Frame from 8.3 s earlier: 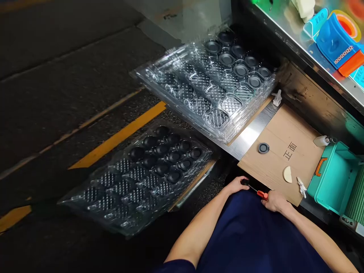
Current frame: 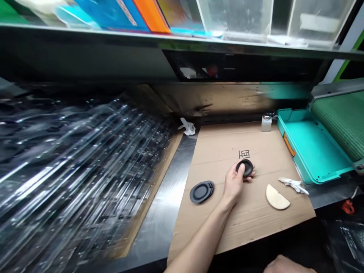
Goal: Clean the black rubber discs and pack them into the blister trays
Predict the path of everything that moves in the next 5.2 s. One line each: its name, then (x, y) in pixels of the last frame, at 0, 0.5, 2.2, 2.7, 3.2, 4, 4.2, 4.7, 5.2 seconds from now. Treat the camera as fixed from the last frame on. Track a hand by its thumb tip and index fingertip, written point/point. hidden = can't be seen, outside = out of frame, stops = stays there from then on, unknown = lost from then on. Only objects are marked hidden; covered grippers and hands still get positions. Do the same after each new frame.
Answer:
black rubber disc: (245, 168) (239, 153) hidden hidden hidden (248, 157) (242, 157) (241, 155) (235, 156)
cream half-round sponge: (276, 198) (258, 155) hidden hidden (248, 149) (254, 158) (246, 157) (258, 149) (254, 154)
left hand: (246, 162)/(247, 159) (240, 153)/(244, 145) unknown
right hand: outside/(269, 272) (257, 162)/(257, 151) unknown

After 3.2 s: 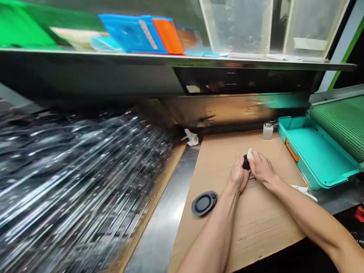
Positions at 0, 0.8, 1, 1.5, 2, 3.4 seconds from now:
black rubber disc: hidden (249, 164) (243, 165) (241, 162) (236, 163) (263, 189)
cream half-round sponge: (250, 156) (255, 165) (247, 164) (258, 156) (256, 160) (263, 162)
right hand: (250, 163)/(248, 156) (252, 165)/(250, 163) (248, 163)/(249, 160) (260, 155)/(261, 154) (258, 159)/(259, 160) (281, 204)/(278, 204)

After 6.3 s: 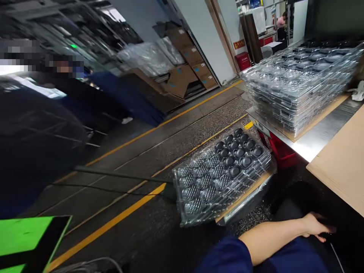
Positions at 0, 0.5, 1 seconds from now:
left hand: (338, 234)/(332, 222) (345, 199)/(343, 190) (341, 243)/(336, 230)

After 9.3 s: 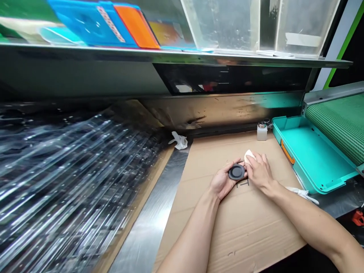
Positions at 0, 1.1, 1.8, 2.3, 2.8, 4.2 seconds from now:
black rubber disc: (237, 172) (237, 171) (233, 169) (232, 164) (227, 166) (244, 170)
cream half-round sponge: (249, 157) (242, 162) (243, 165) (252, 162) (251, 162) (252, 165)
left hand: (233, 162)/(240, 158) (233, 161)/(244, 159) (228, 161)/(239, 157) (224, 160)/(232, 153) (220, 161)/(238, 157) (233, 157)/(246, 161)
right hand: (247, 163)/(246, 157) (241, 166)/(243, 162) (243, 167)/(246, 162) (254, 164)/(254, 161) (254, 164)/(254, 163) (267, 121)/(264, 122)

